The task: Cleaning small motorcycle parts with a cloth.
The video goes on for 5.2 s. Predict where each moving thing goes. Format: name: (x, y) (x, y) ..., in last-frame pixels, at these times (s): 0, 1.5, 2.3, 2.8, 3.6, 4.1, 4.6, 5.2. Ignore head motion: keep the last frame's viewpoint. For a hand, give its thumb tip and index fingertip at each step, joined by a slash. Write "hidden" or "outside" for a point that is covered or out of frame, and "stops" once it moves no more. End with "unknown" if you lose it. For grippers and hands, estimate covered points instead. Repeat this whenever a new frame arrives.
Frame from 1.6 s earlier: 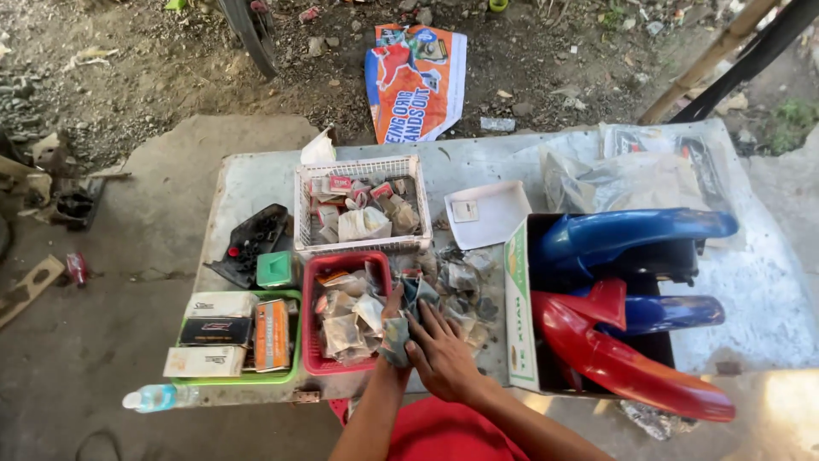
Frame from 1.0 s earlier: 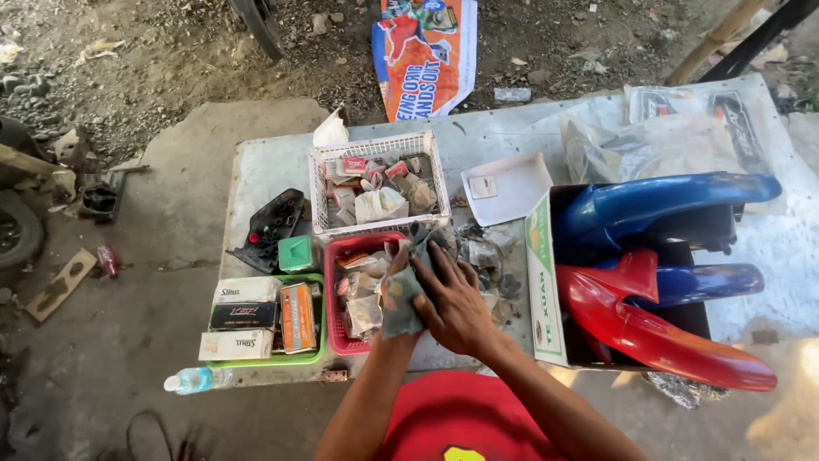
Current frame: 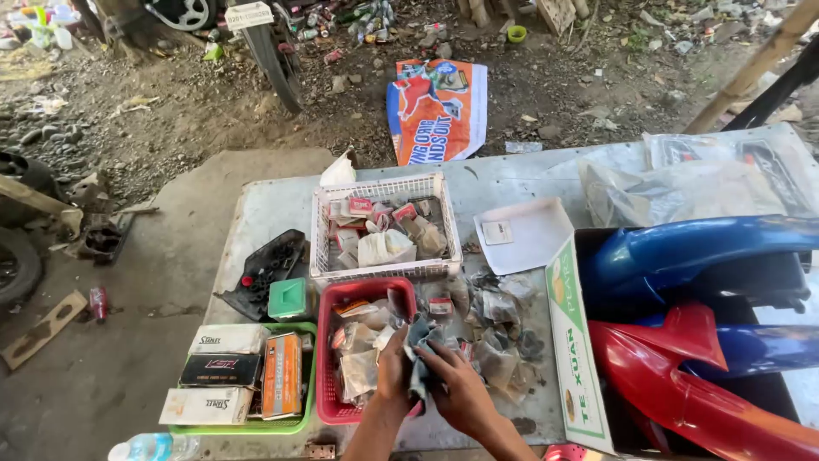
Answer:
grey-blue cleaning cloth: (422, 352) (475, 357) (450, 352) (451, 308) (459, 301) (511, 311) (529, 322) (445, 282)
plastic parts packet with orange label: (409, 336) (432, 325) hidden hidden (436, 271) (470, 286) (445, 303) (440, 311)
left hand: (402, 327)/(425, 324) (425, 327)/(431, 323) (431, 339)/(432, 312) (434, 327)/(464, 315) (425, 289)/(418, 275) (441, 286)/(462, 279) (399, 295)/(422, 279) (388, 305)/(434, 286)
right hand: (431, 382)/(416, 349) (468, 362)/(466, 359) (445, 402)/(434, 342) (442, 371)/(433, 293) (457, 368)/(463, 287) (475, 312)/(469, 332) (536, 325)/(535, 312) (434, 332)/(426, 280)

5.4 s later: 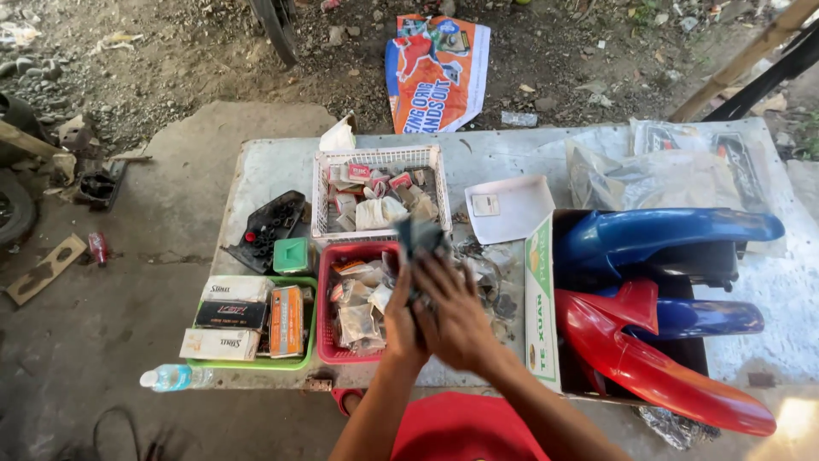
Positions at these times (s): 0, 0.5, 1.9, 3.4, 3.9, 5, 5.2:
grey-blue cleaning cloth: (420, 250) (440, 258) (415, 278) (410, 324) (378, 269) (363, 250) (364, 255)
plastic parts packet with orange label: (421, 272) (418, 277) (401, 304) (382, 321) (349, 264) (347, 247) (353, 250)
left hand: (405, 272)/(428, 253) (407, 254)/(422, 252) (399, 256)/(416, 243) (382, 333)/(380, 328) (347, 288)/(341, 283) (339, 259)/(328, 242) (342, 253)/(332, 235)
right hand: (418, 302)/(411, 263) (450, 296)/(420, 266) (419, 305)/(413, 264) (408, 317)/(407, 330) (378, 274)/(381, 266) (358, 250)/(369, 234) (359, 260)/(365, 249)

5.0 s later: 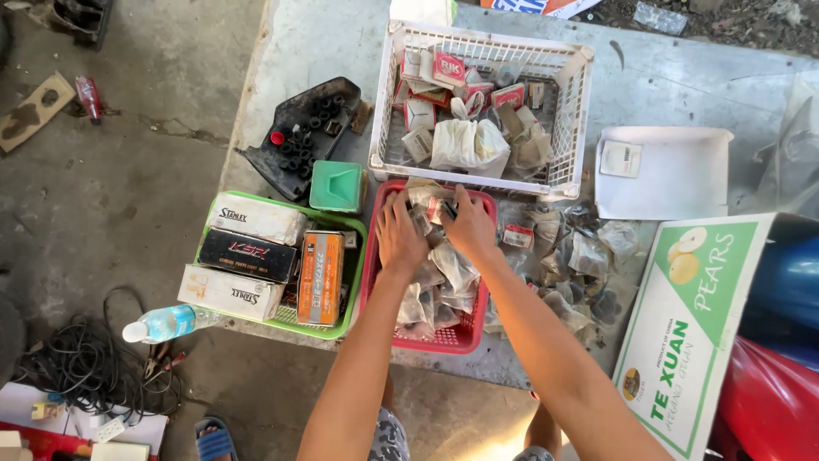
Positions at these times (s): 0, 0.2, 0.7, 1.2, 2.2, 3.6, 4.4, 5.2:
grey-blue cleaning cloth: (449, 211) (450, 221) (451, 245) (453, 270) (578, 298) (750, 436) outside outside
plastic parts packet with orange label: (427, 205) (434, 208) (432, 216) (432, 223) stops
clear plastic bag of dark round parts: hidden hidden hidden hidden (566, 260) (693, 452) outside outside
left hand: (416, 223)/(403, 194) (417, 209)/(406, 180) (419, 241)/(429, 223) (451, 261)/(437, 235) (566, 264)/(557, 258) outside/(717, 456) outside outside
right hand: (442, 212)/(460, 187) (441, 225)/(452, 212) (463, 245)/(457, 230) (458, 269)/(456, 244) (581, 286)/(578, 286) (742, 420)/(714, 426) outside outside/(787, 445)

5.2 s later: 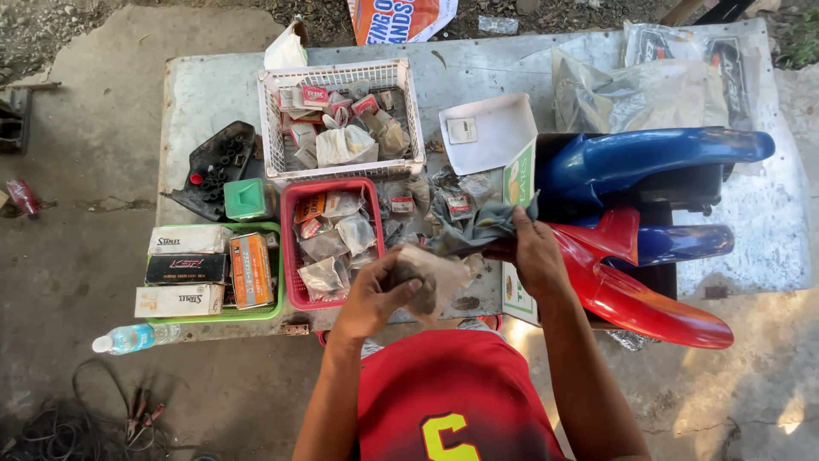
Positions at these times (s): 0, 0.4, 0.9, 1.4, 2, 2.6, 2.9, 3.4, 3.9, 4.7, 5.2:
grey-blue cleaning cloth: (484, 227) (493, 209) (474, 238) (463, 242) (455, 262) (456, 268) (452, 270) (450, 269) (450, 283) (467, 261) (453, 249)
clear plastic bag of dark round parts: (430, 279) (438, 273) (437, 271) (439, 274) (431, 277) (427, 258) (423, 260) (417, 264) (419, 259) (430, 271) (432, 274)
left hand: (427, 289)/(428, 275) (432, 274)/(428, 249) (432, 264)/(424, 239) (440, 258)/(427, 241) (441, 262)/(429, 243) (436, 264)/(426, 244) (444, 262)/(433, 248) (444, 263)/(435, 251) (426, 257)/(420, 248) (429, 266)/(424, 255) (456, 273)/(449, 266)
right hand: (494, 194)/(479, 222) (515, 218)/(492, 217) (464, 236)/(461, 269) (483, 256)/(460, 265) (494, 259)/(449, 260) (456, 252)/(452, 256) (456, 251)/(452, 255) (451, 250)/(449, 250) (444, 265)/(441, 265) (482, 229)/(465, 232) (456, 235)/(448, 262)

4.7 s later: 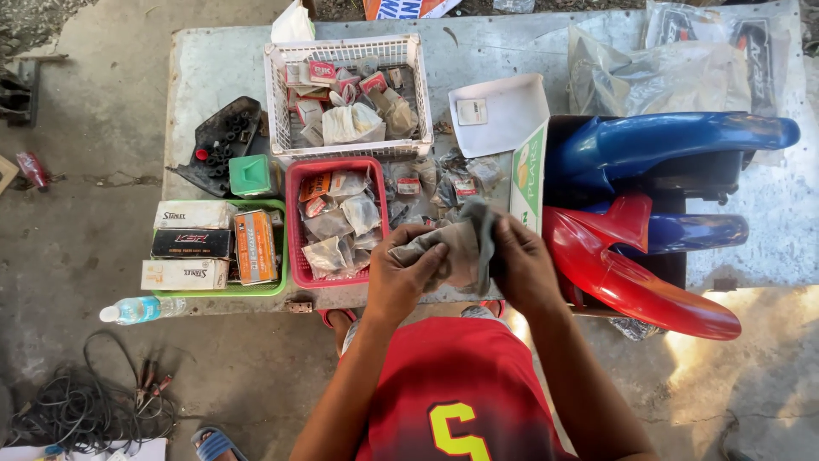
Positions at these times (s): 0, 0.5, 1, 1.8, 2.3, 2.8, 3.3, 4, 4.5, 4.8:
grey-blue cleaning cloth: (480, 243) (466, 231) (459, 224) (456, 237) (454, 259) (491, 242) (472, 245) (459, 255) (496, 229) (468, 256)
clear plastic bag of dark round parts: (442, 252) (443, 255) (434, 244) (429, 231) (424, 225) (433, 222) (439, 232) (426, 211) (415, 218) (422, 210)
left hand: (440, 248)/(436, 236) (468, 256)/(461, 248) (454, 246)/(448, 238) (441, 232)/(435, 225) (429, 225)/(422, 217) (433, 230)/(418, 216) (466, 253)/(453, 230) (430, 221)/(428, 220) (423, 221)/(414, 214) (441, 217)/(428, 209)
right hand: (496, 211)/(478, 213) (469, 217)/(460, 244) (459, 211)/(455, 240) (448, 227)/(449, 241) (442, 235)/(444, 256) (538, 209)/(488, 205) (473, 214)/(465, 232) (445, 240)/(448, 233) (521, 209)/(502, 218) (450, 241)/(449, 217)

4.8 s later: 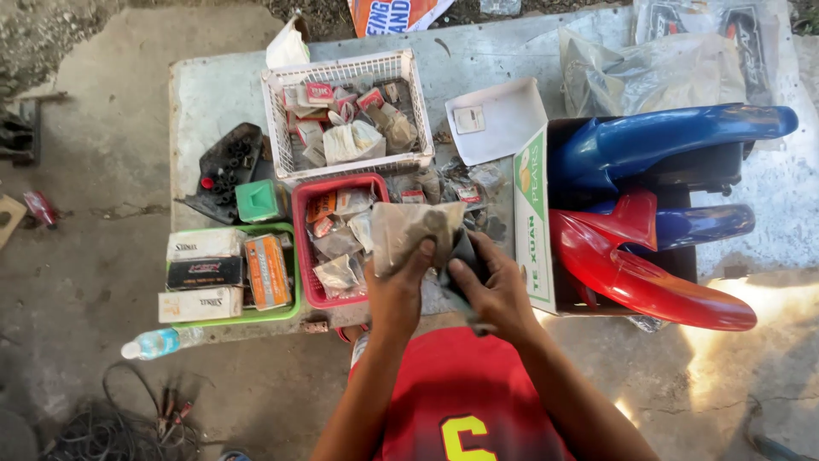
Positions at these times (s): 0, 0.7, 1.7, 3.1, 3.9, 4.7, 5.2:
grey-blue cleaning cloth: (465, 275) (505, 294) (506, 274) (456, 273) (480, 245) (478, 236) (445, 227)
clear plastic bag of dark round parts: (415, 236) (478, 259) (472, 254) (428, 226) (421, 228) (441, 215) (427, 201)
left hand: (434, 241)/(420, 234) (493, 269)/(484, 257) (498, 269)/(502, 253) (450, 237)/(447, 226) (451, 240)/(444, 232) (447, 234)/(419, 213) (401, 215)/(442, 202)
right hand: (445, 262)/(443, 238) (488, 277)/(503, 278) (510, 244)/(502, 249) (464, 259)/(458, 247) (496, 210)/(482, 210) (478, 216)/(474, 219) (434, 273)/(413, 237)

